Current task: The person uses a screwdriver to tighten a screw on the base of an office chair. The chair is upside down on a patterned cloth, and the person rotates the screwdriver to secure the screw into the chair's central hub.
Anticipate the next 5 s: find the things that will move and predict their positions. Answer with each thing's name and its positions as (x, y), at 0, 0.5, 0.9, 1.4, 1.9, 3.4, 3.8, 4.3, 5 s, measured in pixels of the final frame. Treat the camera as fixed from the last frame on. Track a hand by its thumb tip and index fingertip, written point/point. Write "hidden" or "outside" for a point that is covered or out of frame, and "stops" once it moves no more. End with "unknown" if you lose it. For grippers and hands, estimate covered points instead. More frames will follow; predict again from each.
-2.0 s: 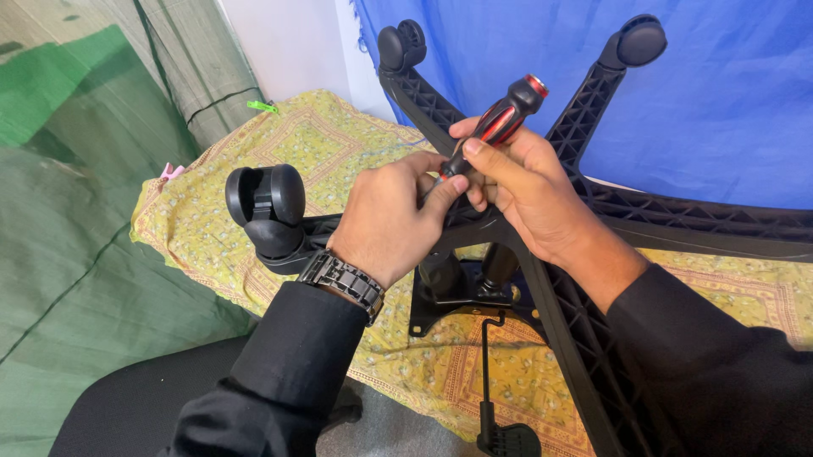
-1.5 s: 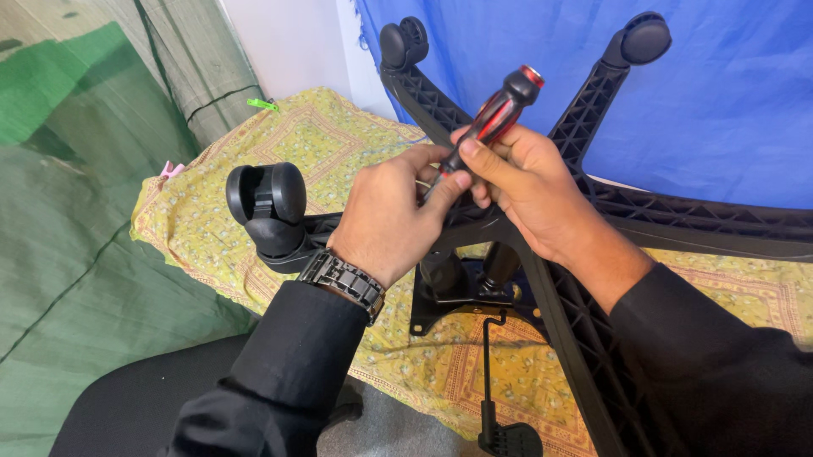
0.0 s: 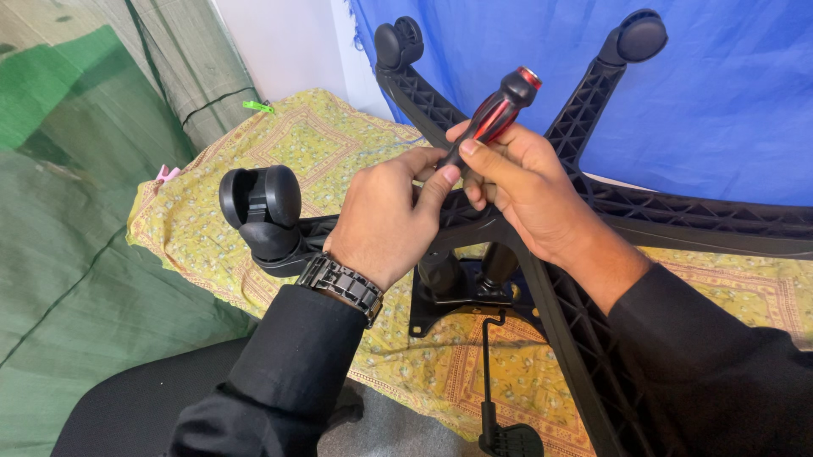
left hand: (454, 171)/(443, 157) (465, 183)/(443, 163) stops

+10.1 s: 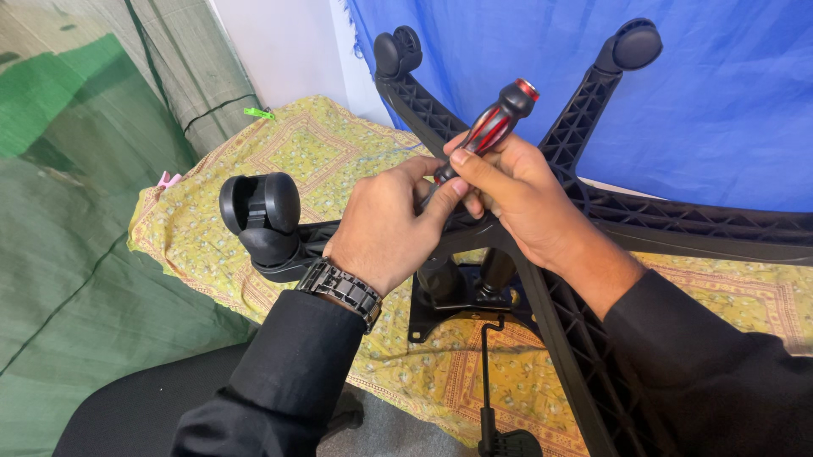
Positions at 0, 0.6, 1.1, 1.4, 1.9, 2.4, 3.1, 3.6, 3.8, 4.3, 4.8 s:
right hand: (462, 155)/(454, 155) (456, 147)/(456, 166) (457, 151)/(453, 163) (454, 150)/(451, 162) (451, 150)/(452, 162) (459, 157)/(452, 153) (451, 151)/(458, 177) (459, 150)/(451, 154) stops

